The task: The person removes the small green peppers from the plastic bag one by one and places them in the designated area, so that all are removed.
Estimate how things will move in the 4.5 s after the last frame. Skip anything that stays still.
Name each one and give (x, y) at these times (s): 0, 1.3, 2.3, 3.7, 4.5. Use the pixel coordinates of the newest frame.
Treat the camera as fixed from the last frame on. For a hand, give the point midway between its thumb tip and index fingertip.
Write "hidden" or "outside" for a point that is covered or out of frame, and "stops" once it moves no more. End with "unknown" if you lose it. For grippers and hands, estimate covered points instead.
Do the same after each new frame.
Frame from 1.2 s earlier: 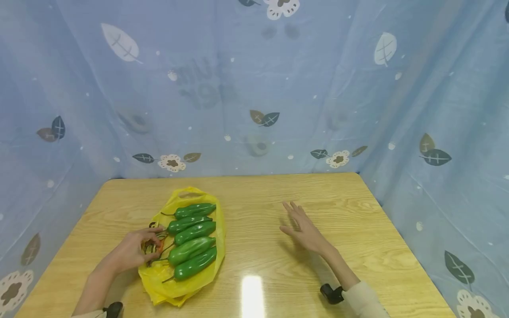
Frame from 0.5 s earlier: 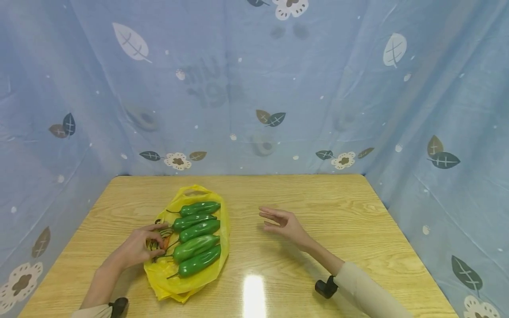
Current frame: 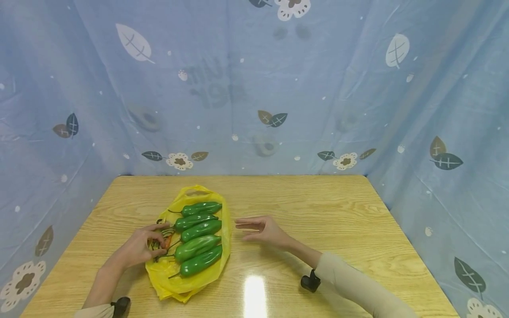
dark green pepper: (200, 262) (198, 264) (200, 264) (223, 238) (267, 254)
right hand: (241, 231) (205, 250) (205, 265) (227, 239) (273, 255)

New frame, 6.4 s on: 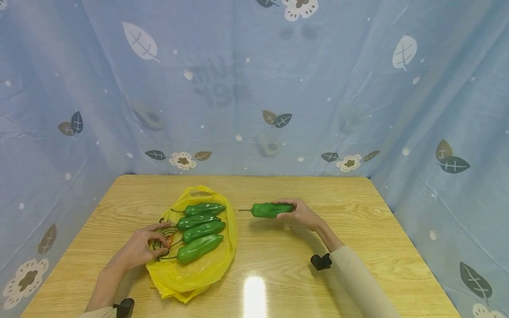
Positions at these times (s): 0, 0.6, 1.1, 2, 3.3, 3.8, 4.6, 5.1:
dark green pepper: (270, 210) (264, 196) (262, 198) (259, 197) stops
right hand: (276, 210) (270, 196) (268, 198) (265, 196) (296, 200) (298, 209) (295, 222) (289, 242)

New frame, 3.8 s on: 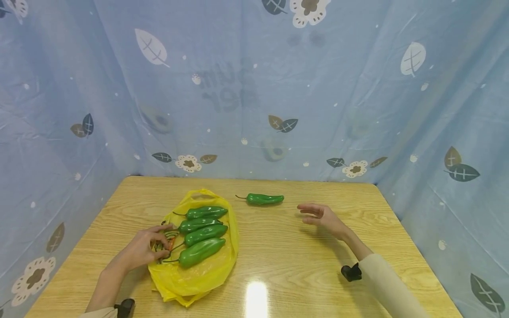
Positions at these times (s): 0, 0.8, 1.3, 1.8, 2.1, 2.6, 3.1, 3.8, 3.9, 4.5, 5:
right hand: (303, 214) (300, 227) (293, 247) (285, 251) (270, 253) (236, 249) (212, 235) (204, 244) (204, 244) (205, 252) (206, 249)

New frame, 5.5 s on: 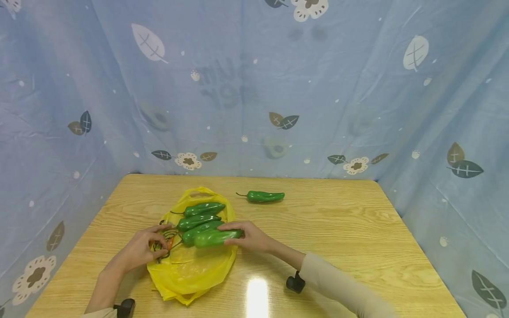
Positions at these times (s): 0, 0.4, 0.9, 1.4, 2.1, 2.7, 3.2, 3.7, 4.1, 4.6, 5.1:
light green pepper: (216, 238) (227, 249) (249, 249) (266, 261) (301, 279) (316, 261) (322, 249) (323, 227) (320, 212) (316, 206) (314, 204)
right hand: (221, 238) (232, 248) (255, 249) (274, 261) (309, 279) (324, 263) (328, 250) (330, 228) (328, 214) (322, 206) (319, 204)

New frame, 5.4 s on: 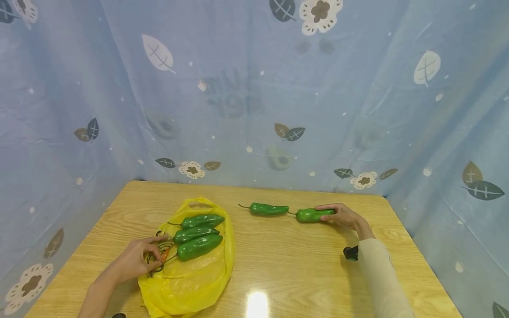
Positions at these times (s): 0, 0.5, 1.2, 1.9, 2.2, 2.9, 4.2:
right hand: (321, 215) (322, 211) (336, 204) (357, 221) (357, 229) (350, 237) (281, 262)

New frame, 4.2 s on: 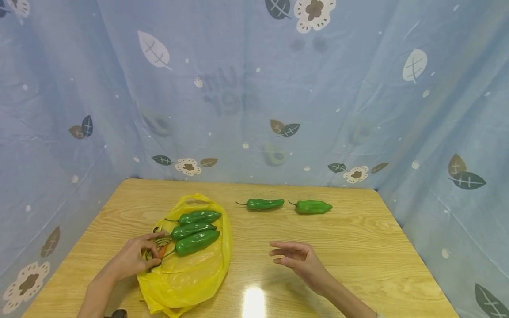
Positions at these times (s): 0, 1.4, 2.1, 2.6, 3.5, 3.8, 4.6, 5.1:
plump green pepper: (196, 242) (194, 244) (203, 235) (227, 244) (274, 295) (275, 301) (275, 274) (273, 236)
right hand: (279, 253) (203, 245) (209, 237) (235, 245) (284, 294) (287, 301) (284, 274) (282, 236)

